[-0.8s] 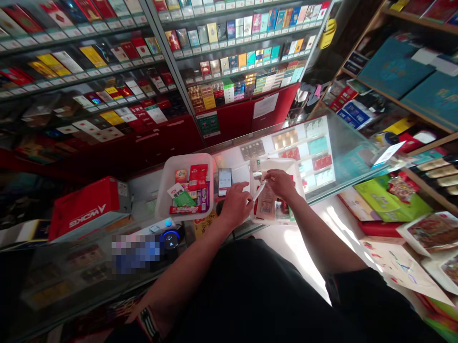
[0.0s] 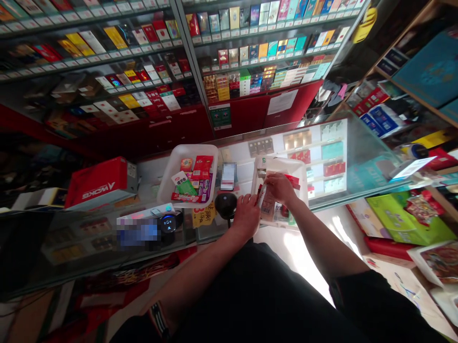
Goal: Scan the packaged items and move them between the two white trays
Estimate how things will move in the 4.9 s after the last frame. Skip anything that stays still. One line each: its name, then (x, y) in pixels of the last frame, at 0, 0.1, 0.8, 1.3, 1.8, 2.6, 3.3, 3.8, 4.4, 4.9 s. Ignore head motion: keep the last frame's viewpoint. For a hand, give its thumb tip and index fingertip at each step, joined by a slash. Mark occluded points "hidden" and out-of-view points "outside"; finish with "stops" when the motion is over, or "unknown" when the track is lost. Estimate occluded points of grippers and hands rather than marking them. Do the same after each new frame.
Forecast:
green and white snack pouch: (184, 184) (184, 184) (184, 184) (188, 186) (186, 184) (191, 182) (220, 174) (229, 178) (230, 179) (234, 174)
left hand: (259, 213)/(261, 209) (259, 213)/(260, 210) (211, 190)/(213, 191) (177, 185)/(178, 183) (178, 193)/(180, 192) (180, 182)/(183, 182) (206, 177)/(207, 181) unknown
right hand: (269, 184)/(263, 185) (269, 184)/(263, 184) (230, 177)/(228, 176) (195, 180)/(196, 182) (189, 189)/(191, 188) (192, 181)/(193, 184) (224, 174)/(222, 174) (235, 178)/(232, 179) (237, 179)/(235, 181) (239, 178)/(241, 184)

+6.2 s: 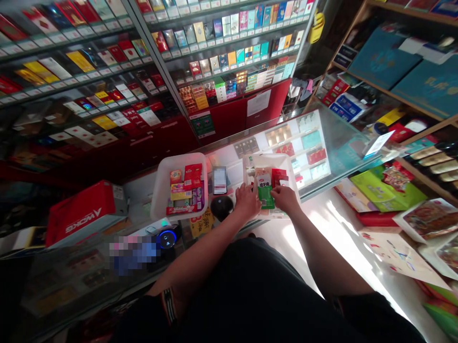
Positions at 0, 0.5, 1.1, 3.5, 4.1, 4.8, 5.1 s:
green and white snack pouch: (266, 192) (258, 193) (252, 196) stops
yellow candy pack: (181, 195) (181, 195) (181, 195) (170, 194) (192, 176) (208, 181) (211, 181)
left hand: (259, 201)/(260, 198) (257, 204)/(256, 203) (228, 197)/(230, 194) (169, 196)/(172, 198) (182, 182)/(184, 178) (196, 184)/(197, 180) (203, 191)/(196, 178)
right hand: (272, 192)/(270, 195) (273, 189)/(272, 192) (243, 182)/(242, 185) (170, 206)/(166, 207) (204, 177)/(202, 175) (220, 183)/(214, 181) (219, 190)/(224, 175)

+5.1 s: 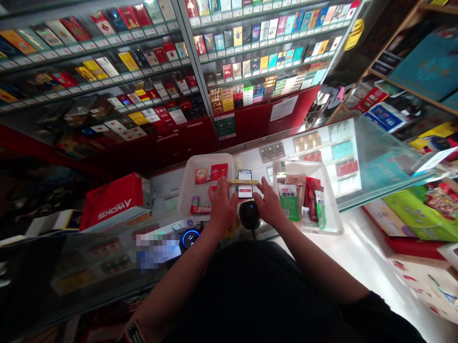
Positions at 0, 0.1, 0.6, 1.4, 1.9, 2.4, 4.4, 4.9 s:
yellow candy pack: (243, 182) (243, 183) (242, 185) (282, 177) (309, 168) (295, 174) (307, 176) (307, 176)
red snack pouch: (219, 173) (219, 173) (219, 173) (219, 173) (219, 173) (219, 173) (208, 168) (225, 161)
left hand: (236, 192)/(229, 178) (240, 195)/(226, 178) (242, 197)/(225, 180) (283, 192)/(268, 169) (320, 176)/(302, 155) (285, 172)/(275, 156) (209, 172)/(204, 172) (221, 165)/(221, 167)
right hand: (253, 192)/(257, 177) (250, 197)/(259, 177) (252, 198)/(259, 178) (289, 188)/(302, 173) (315, 176)/(332, 165) (298, 170)/(309, 159) (214, 176)/(216, 179) (238, 175)/(237, 178)

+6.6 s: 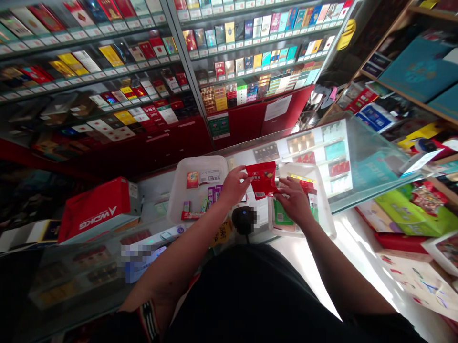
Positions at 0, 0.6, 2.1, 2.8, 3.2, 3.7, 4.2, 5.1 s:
red snack pouch: (261, 179) (295, 197) (278, 221) stops
purple candy stick: (211, 196) (211, 196) hidden (209, 201) (209, 201) (209, 202) (215, 194) (241, 195)
left hand: (252, 178)/(252, 182) (279, 193)/(279, 196) (219, 195)/(220, 193) (216, 212)/(211, 210) (217, 215)/(213, 213) (217, 216)/(212, 214) (212, 204)/(213, 206) (224, 198)/(227, 198)
right hand: (276, 194)/(274, 194) (304, 213)/(299, 213) (240, 189)/(240, 190) (213, 194)/(212, 192) (213, 195)/(213, 194) (215, 195)/(214, 193) (223, 181)/(222, 178) (263, 186)/(257, 180)

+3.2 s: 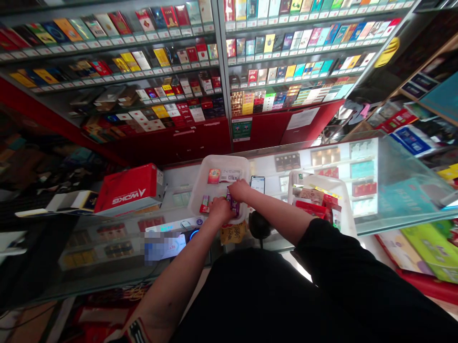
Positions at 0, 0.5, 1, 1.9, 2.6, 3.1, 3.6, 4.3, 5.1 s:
purple candy stick: (230, 198) (230, 199) (239, 191) (266, 196) (275, 198) (298, 200) (304, 208) (300, 208) (297, 226)
left hand: (234, 213)/(230, 210) (234, 214)/(230, 211) (232, 201)/(232, 203) (245, 197)/(248, 197) (253, 198)/(255, 201) (277, 206)/(279, 209) (301, 231)/(299, 230) (311, 237)/(309, 235) (271, 211)/(270, 212)
right hand: (232, 193)/(232, 192) (235, 193)/(234, 192) (246, 180)/(245, 178) (287, 192)/(281, 185) (296, 195)/(292, 185) (311, 191)/(306, 187) (310, 195)/(304, 196) (307, 197)/(302, 199) (275, 186)/(273, 187)

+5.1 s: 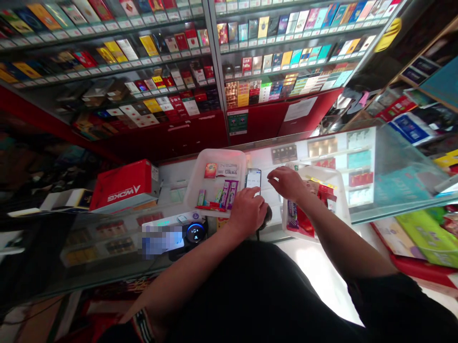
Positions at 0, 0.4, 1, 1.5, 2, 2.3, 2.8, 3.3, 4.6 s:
purple candy stick: (225, 194) (225, 194) (224, 190) (224, 192) (224, 192) (225, 190) (229, 186) (232, 182) (250, 188)
left hand: (265, 203)/(265, 205) (238, 200)/(238, 202) (228, 203)/(223, 201) (228, 204)/(223, 203) (226, 203)/(222, 201) (224, 202)/(222, 199) (224, 202)/(222, 202) (220, 191)/(220, 191) (232, 184)/(235, 186)
right hand: (270, 178)/(268, 180) (245, 178)/(244, 179) (230, 183)/(228, 181) (227, 181)/(226, 178) (226, 181)/(226, 177) (228, 178)/(229, 176) (235, 172)/(235, 174) (248, 174)/(245, 175) (270, 190)/(267, 192)

